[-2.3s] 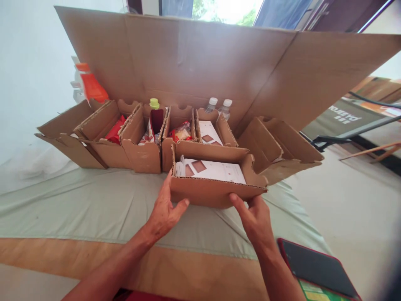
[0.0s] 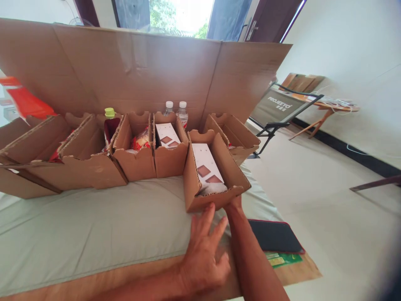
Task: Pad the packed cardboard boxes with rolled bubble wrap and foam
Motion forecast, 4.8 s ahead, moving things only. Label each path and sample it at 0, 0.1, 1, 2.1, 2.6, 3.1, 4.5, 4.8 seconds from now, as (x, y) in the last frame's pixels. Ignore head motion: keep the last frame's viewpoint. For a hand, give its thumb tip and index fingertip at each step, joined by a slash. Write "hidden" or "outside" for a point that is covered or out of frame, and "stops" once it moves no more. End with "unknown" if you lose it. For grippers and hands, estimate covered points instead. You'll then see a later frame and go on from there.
cardboard box with white carton: (213, 171) (210, 161) (202, 145) stops
cardboard box with white carton: (170, 145) (170, 145) (170, 145) hidden (134, 209) (150, 208) (154, 205) (154, 206)
left hand: (219, 258)/(226, 218) (213, 235)/(220, 206) (192, 248)/(202, 223) (154, 215)/(146, 182) (98, 246)/(84, 226) (104, 241)/(93, 224) (103, 233)/(99, 220) (103, 236)/(99, 225)

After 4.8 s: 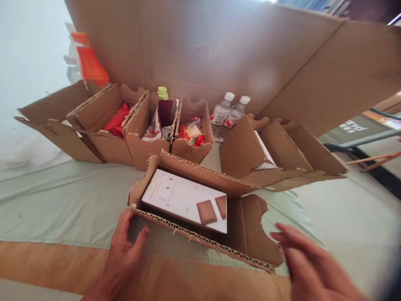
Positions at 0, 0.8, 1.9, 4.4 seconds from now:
cardboard box with white carton: (199, 211) (178, 179) (178, 176) (175, 181)
left hand: (145, 224)/(139, 209) (142, 209)/(132, 197) (145, 208)/(132, 194) (109, 271)/(128, 246)
right hand: (273, 255)/(270, 233) (210, 219)/(210, 212) (220, 223)/(227, 204) unknown

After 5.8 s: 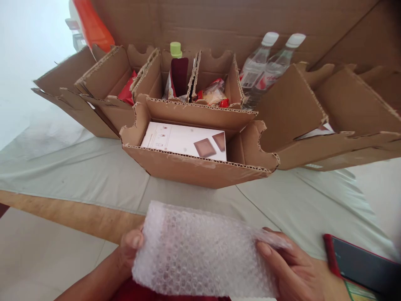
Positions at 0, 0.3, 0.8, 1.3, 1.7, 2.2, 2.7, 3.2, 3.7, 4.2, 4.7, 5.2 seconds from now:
bubble wrap strip: (204, 253) (202, 248) (213, 245) (203, 217) (204, 219) (233, 231) (234, 222) (239, 215) (243, 218) (245, 221) (239, 219) (234, 228)
left hand: (144, 241)/(167, 238) (129, 238)/(150, 218) (129, 222)/(139, 220) (133, 210)/(130, 204) (159, 205)/(156, 208) outside/(220, 260) (208, 267)/(214, 259) (208, 230)/(201, 241) (216, 256)/(227, 238) (221, 242)/(228, 232) (222, 226)/(229, 220) (219, 225)/(224, 217)
right hand: (256, 239)/(255, 237) (263, 242)/(261, 242) (305, 259)/(304, 262) (298, 235)/(288, 224) (264, 218)/(259, 215) (277, 192)/(276, 172) (241, 277)/(238, 258) (236, 282)/(239, 268) (243, 266)/(234, 256) (242, 269)/(237, 256) (249, 259)/(244, 245) (243, 255)/(241, 240)

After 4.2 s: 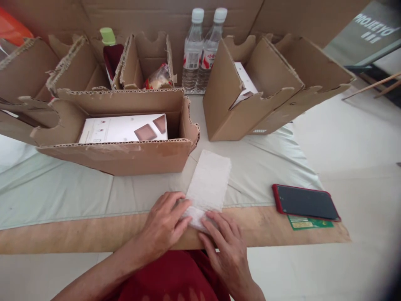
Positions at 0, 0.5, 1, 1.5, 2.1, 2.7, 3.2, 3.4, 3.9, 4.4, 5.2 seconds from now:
cardboard box with white carton: (123, 136) (123, 136) (123, 136) (123, 136) (123, 136) (123, 136) (123, 136) (123, 136) (136, 161) (170, 163) (242, 165)
bubble wrap strip: (207, 191) (202, 190) (197, 199) (183, 209) (204, 215) (174, 120) (175, 125) (175, 125) (197, 149) (246, 151) (255, 190)
left hand: (187, 214)/(192, 203) (186, 200)/(192, 193) (184, 200)/(188, 192) (183, 219)/(188, 204) (171, 238)/(178, 215) (159, 223)/(167, 216) (134, 212)/(140, 204) (91, 182)/(80, 164) (97, 207)/(85, 177) (109, 216)/(91, 177) (186, 179)/(177, 153)
right hand: (208, 230)/(202, 221) (213, 220)/(207, 210) (206, 218)/(203, 206) (199, 223)/(195, 215) (216, 215)/(214, 197) (180, 111)/(187, 111) (177, 108)/(177, 100) (202, 152)/(203, 132) (186, 187)/(194, 171) (216, 217)/(222, 186) (259, 202)/(263, 196)

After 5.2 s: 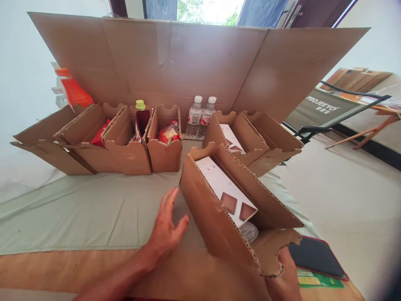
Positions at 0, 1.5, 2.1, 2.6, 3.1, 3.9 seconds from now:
cardboard box with white carton: (232, 205) (203, 140) stops
cardboard box with bag of biscuits: (166, 139) (166, 139) (166, 138) (186, 171) (215, 220) (209, 191)
left hand: (186, 214)/(179, 188) (179, 176)/(184, 176) (131, 243)/(140, 240) (129, 229)/(134, 219) (163, 232)/(164, 207) (163, 219)/(161, 202)
right hand: (251, 244)/(255, 238) (212, 217)/(209, 210) (169, 151)/(167, 148) unknown

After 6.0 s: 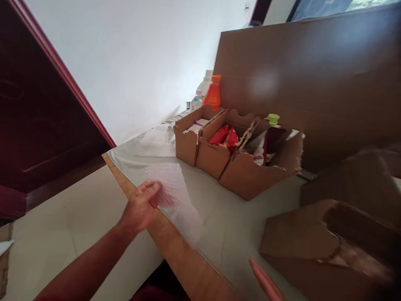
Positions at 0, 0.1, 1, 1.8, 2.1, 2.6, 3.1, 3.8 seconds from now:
bubble wrap strip: (174, 199) (204, 235) (250, 281) (238, 283) (230, 281) (241, 257) (235, 250) (226, 265)
left hand: (161, 182)/(158, 186) (186, 205)/(182, 209) (227, 261)/(244, 261) (200, 229)/(199, 229) (229, 223)/(238, 211) (211, 269)/(226, 256) (218, 282)/(232, 269) unknown

